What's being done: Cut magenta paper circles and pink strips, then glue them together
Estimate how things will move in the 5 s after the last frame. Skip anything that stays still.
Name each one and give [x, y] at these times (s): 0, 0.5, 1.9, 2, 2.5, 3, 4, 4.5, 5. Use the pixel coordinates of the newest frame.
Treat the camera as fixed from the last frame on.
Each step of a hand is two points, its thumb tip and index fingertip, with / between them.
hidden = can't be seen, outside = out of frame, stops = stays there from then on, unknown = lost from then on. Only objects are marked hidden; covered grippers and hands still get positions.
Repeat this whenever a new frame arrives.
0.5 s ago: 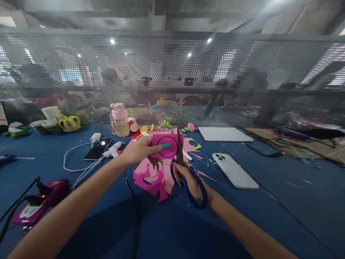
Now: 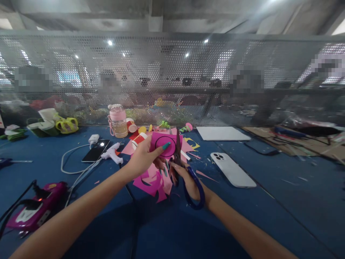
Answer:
left hand: [172, 145]/[163, 145] [171, 146]/[162, 145] [172, 146]/[163, 146] [172, 146]/[163, 146] [172, 146]/[163, 144] [170, 149]/[162, 145] [169, 151]/[162, 146] stops

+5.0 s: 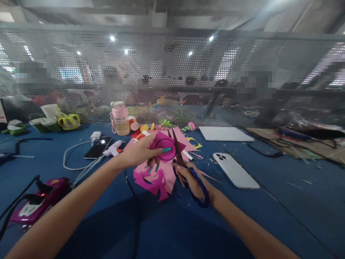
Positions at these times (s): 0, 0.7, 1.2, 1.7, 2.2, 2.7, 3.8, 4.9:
magenta paper with a drawn circle: [164, 147] [163, 149] [162, 151] [161, 152] [160, 154] [160, 155] [160, 157] [169, 144]
left hand: [170, 150]/[164, 148] [168, 153]/[160, 152] [166, 156]/[159, 154] [164, 157]/[156, 153] [161, 158]/[154, 154] [161, 160]/[154, 156] [162, 161]/[155, 157] [177, 151]/[165, 158]
right hand: [173, 162]/[175, 171] [173, 166]/[174, 175] [171, 166]/[173, 174] [170, 168]/[177, 179] [169, 168]/[178, 179] [169, 169]/[178, 179] [169, 170]/[178, 178] [174, 159]/[177, 171]

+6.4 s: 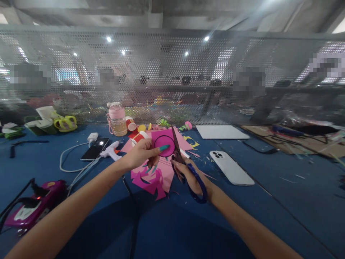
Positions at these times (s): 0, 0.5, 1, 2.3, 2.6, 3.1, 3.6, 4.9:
magenta paper with a drawn circle: [163, 144] [162, 144] [162, 144] [158, 146] [159, 149] [158, 149] [158, 149] [163, 140]
left hand: [171, 150]/[156, 161] [171, 150]/[153, 161] [167, 150]/[152, 161] [162, 151]/[145, 162] [163, 156]/[143, 166] [162, 156]/[141, 168] [160, 156]/[141, 168] [155, 135]/[152, 143]
right hand: [170, 160]/[176, 168] [170, 161]/[173, 168] [171, 160]/[174, 169] [167, 164]/[175, 174] [168, 165]/[173, 176] [167, 166]/[175, 176] [169, 166]/[171, 174] [169, 160]/[173, 175]

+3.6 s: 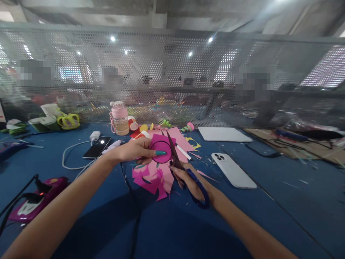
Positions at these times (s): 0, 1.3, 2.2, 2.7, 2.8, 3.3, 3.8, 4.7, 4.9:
magenta paper with a drawn circle: [161, 149] [166, 140] [166, 144] [166, 144] stops
left hand: [162, 155]/[143, 167] [158, 135]/[155, 143] [173, 146]/[163, 149] [173, 144]/[164, 150] [173, 144]/[163, 150] [168, 146]/[163, 151] [172, 148]/[163, 151] stops

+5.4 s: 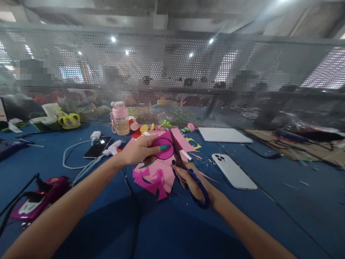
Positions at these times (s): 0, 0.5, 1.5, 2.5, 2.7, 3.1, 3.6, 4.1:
magenta paper with a drawn circle: [163, 147] [162, 147] [159, 149] [161, 155] [161, 155] [161, 152] [167, 147] [167, 145]
left hand: [169, 149]/[164, 150] [167, 150]/[163, 151] [161, 151]/[158, 151] [163, 159]/[163, 160] [163, 159]/[162, 160] [163, 153]/[158, 156] [173, 150]/[166, 153] [175, 146]/[163, 151]
right hand: [172, 164]/[173, 172] [170, 165]/[172, 173] [169, 167]/[178, 177] [171, 169]/[177, 180] [172, 170]/[177, 179] [169, 168]/[176, 179] [171, 160]/[175, 174] [172, 161]/[176, 175]

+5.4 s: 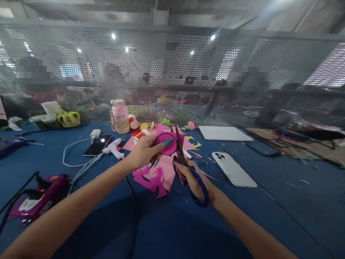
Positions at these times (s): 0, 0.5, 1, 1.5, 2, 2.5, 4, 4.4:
magenta paper with a drawn circle: [166, 144] [166, 144] [165, 144] [166, 144] [165, 144] [164, 144] [163, 150] [163, 151]
left hand: [168, 144]/[162, 150] [171, 145]/[161, 150] [171, 146]/[161, 151] [174, 145]/[161, 151] [171, 146]/[159, 150] [168, 146]/[157, 151] [166, 153]/[158, 155] [164, 153]/[158, 156]

